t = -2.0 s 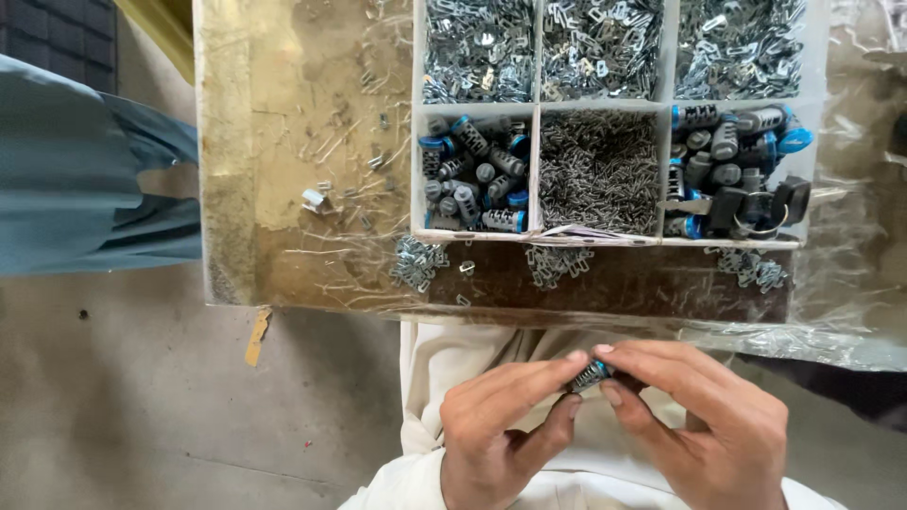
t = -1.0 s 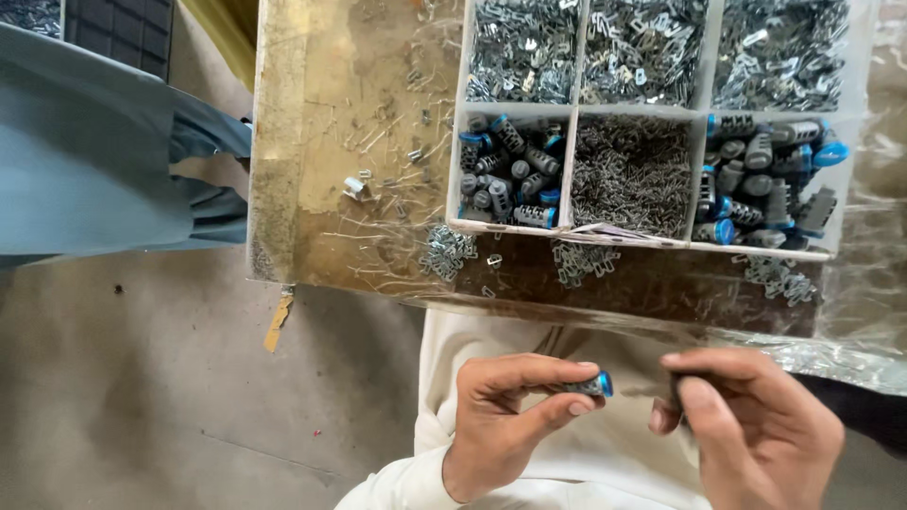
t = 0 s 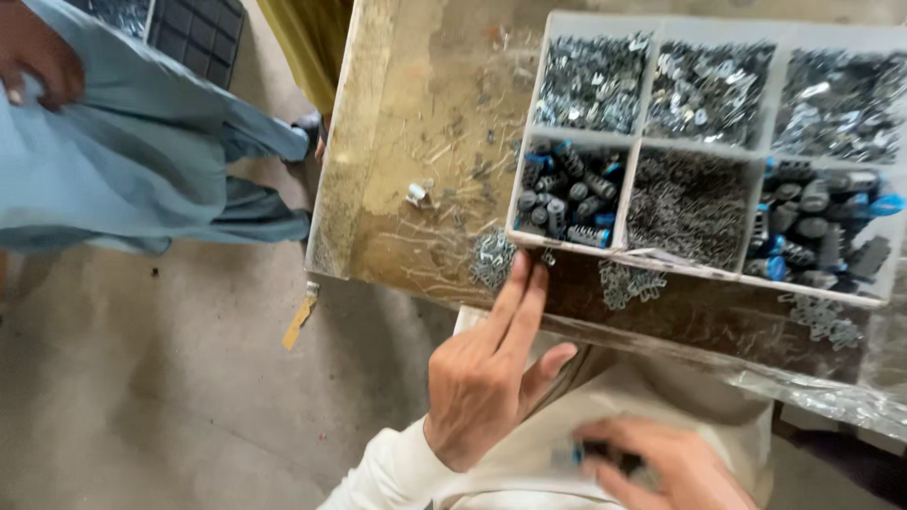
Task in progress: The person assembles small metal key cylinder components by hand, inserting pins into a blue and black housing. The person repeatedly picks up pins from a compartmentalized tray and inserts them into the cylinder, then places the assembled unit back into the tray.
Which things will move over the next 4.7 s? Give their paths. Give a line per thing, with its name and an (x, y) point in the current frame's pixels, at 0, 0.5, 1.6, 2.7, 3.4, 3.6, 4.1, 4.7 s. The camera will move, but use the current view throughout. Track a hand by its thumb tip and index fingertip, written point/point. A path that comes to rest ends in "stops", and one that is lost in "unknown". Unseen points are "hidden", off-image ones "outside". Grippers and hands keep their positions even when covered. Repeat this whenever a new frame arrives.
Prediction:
grey lock cylinder with blue cap: hidden hidden (527, 154) (642, 292) (705, 185) (704, 190) (700, 197) (709, 188)
left hand: (569, 341)/(539, 271) (577, 363)/(578, 312) (568, 346)/(580, 311) (637, 325)/(642, 255) (684, 221)/(720, 158) (679, 230)/(724, 160) (687, 231)/(729, 169) (690, 234)/(731, 162)
right hand: (592, 467)/(582, 430) (575, 237)/(588, 189) (529, 192)/(538, 173) (737, 285)/(768, 226) (724, 240)/(736, 202) (719, 249)/(735, 213) (719, 253)/(741, 236) (732, 258)/(744, 230)

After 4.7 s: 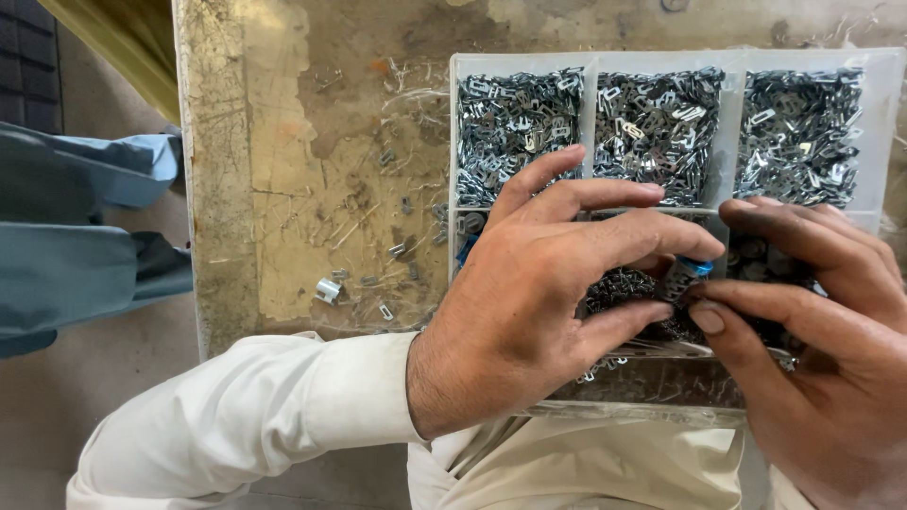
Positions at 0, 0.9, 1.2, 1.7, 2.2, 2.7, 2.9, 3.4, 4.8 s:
grey lock cylinder with blue cap: (683, 278) (692, 287) (689, 284) (686, 290) (687, 275) (685, 284) (686, 285) (683, 296) (685, 296)
left hand: (666, 329)/(710, 254) (670, 334)/(719, 255) (668, 333)/(714, 253) (668, 335)/(719, 264) (666, 321)/(716, 248) (669, 331)/(712, 251) (665, 333)/(706, 256) (656, 344)/(706, 266) (676, 352)/(699, 267)
right hand: (700, 309)/(711, 281) (690, 305)/(707, 287) (704, 311)/(715, 295) (692, 317)/(714, 307) (684, 319)/(705, 286) (696, 307)/(719, 284) (705, 304)/(721, 295) (718, 296)/(725, 299) (699, 308)/(722, 311)

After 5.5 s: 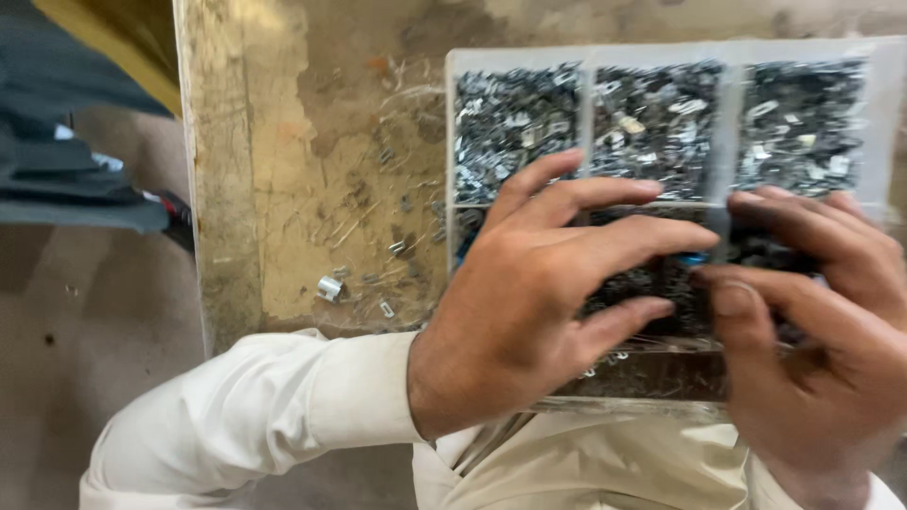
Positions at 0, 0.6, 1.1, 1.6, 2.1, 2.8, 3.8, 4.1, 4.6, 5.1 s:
grey lock cylinder with blue cap: (686, 272) outside (626, 482) (629, 476) (615, 457) (632, 441) (630, 467) (587, 446) (489, 413) (583, 442)
bunch of black-headed keys: hidden hidden outside (816, 291) (801, 300) stops
left hand: (664, 319)/(698, 239) outside/(663, 494) outside/(623, 455) outside/(624, 446) (620, 492)/(610, 423) (638, 484)/(626, 414) (627, 494)/(639, 437) (586, 479)/(583, 419) (508, 444)/(481, 386) (590, 479)/(577, 411)
right hand: (714, 277)/(710, 269) outside outside (818, 317)/(854, 297) (781, 381)/(807, 353) (676, 441)/(698, 426) (642, 449)/(653, 433) (623, 435)/(625, 415) (529, 415)/(522, 395) (608, 450)/(614, 433)

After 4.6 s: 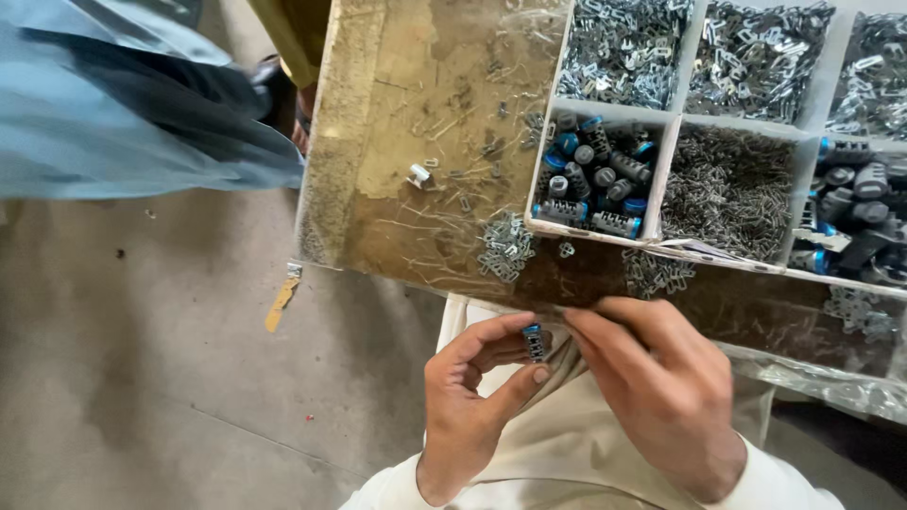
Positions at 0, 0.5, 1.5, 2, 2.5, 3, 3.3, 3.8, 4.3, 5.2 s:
grey lock cylinder with blue cap: (534, 343) (625, 381) (620, 377) (642, 383) (650, 387) (655, 394) (657, 393) (649, 387) (663, 382) (647, 382)
left hand: (549, 373)/(531, 318) (628, 416)/(623, 352) (630, 416)/(621, 354) (647, 421)/(641, 355) (644, 422)/(654, 361) (661, 435)/(656, 371) (658, 433)/(655, 369) (651, 423)/(649, 364) (662, 419)/(660, 357) (645, 416)/(652, 353)
right hand: (578, 336)/(577, 307) (649, 398)/(659, 377) (688, 354)/(699, 328) (672, 398)/(685, 375) (668, 405)/(675, 384) (819, 359)/(840, 327) (783, 360)/(811, 324) (762, 371)/(791, 351) (681, 406)/(697, 388) (664, 399)/(668, 378)

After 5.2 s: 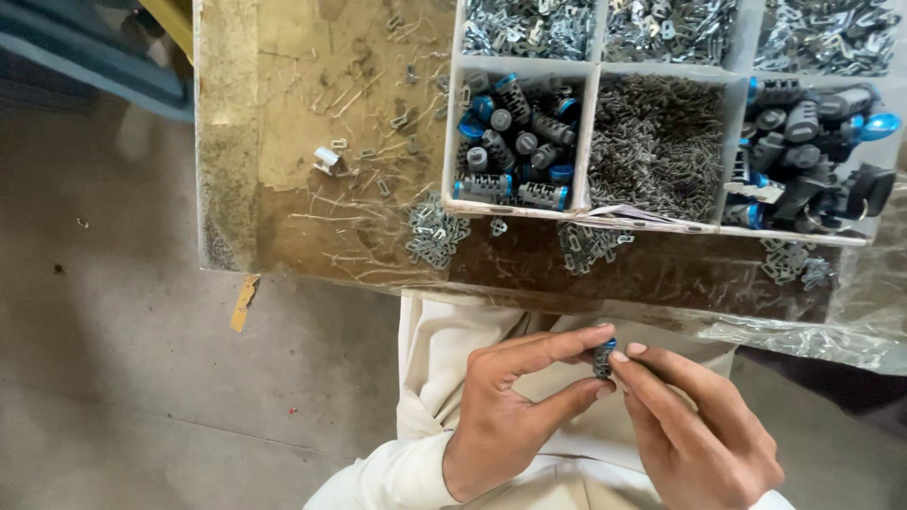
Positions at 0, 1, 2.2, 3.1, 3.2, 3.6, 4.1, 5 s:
grey lock cylinder with blue cap: (604, 358) (481, 317) (544, 339) (574, 346) (574, 351) (571, 346) (589, 351) (589, 365)
bunch of black-headed keys: (822, 197) (822, 197) (822, 197) (822, 197) (822, 197) (822, 197) (822, 197) (798, 173)
left hand: (604, 393)/(606, 328) (493, 348)/(474, 290) (554, 373)/(539, 311) (581, 387)/(571, 322) (581, 389)/(571, 323) (581, 381)/(568, 318) (594, 386)/(587, 319) (578, 376)/(586, 346)
right hand: (625, 369)/(625, 351) (510, 275)/(506, 233) (579, 352)/(586, 336) (649, 307)/(646, 278) (648, 298)/(646, 269) (651, 312)/(655, 297) (606, 370)/(612, 349) (805, 220)/(848, 180)

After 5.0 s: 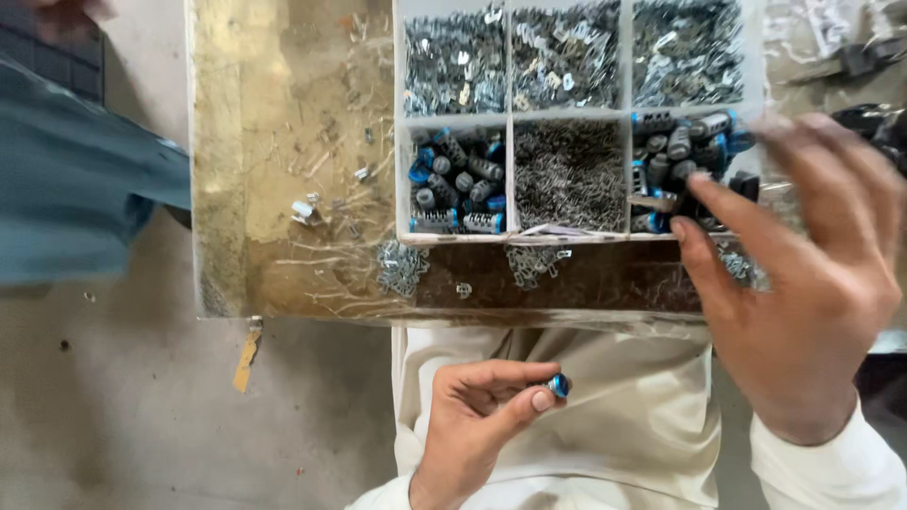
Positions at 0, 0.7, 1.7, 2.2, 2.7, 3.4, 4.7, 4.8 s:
bunch of black-headed keys: (701, 203) (594, 395) hidden hidden hidden hidden hidden hidden
grey lock cylinder with blue cap: hidden hidden hidden hidden (495, 284) (547, 269) (597, 168) (596, 167)
left hand: (545, 397)/(552, 368) (552, 398)/(565, 378) (510, 380)/(518, 357) (524, 382)/(536, 355) (497, 349)/(485, 304) (559, 305)/(538, 230) (582, 207)/(611, 135) (581, 209)/(610, 136)
right hand: (712, 242)/(734, 207) (615, 410)/(608, 385) (719, 292)/(727, 258) (583, 265)/(581, 203) (505, 291)/(515, 260) (627, 267)/(647, 204) (616, 207)/(626, 181) (617, 206)/(627, 184)

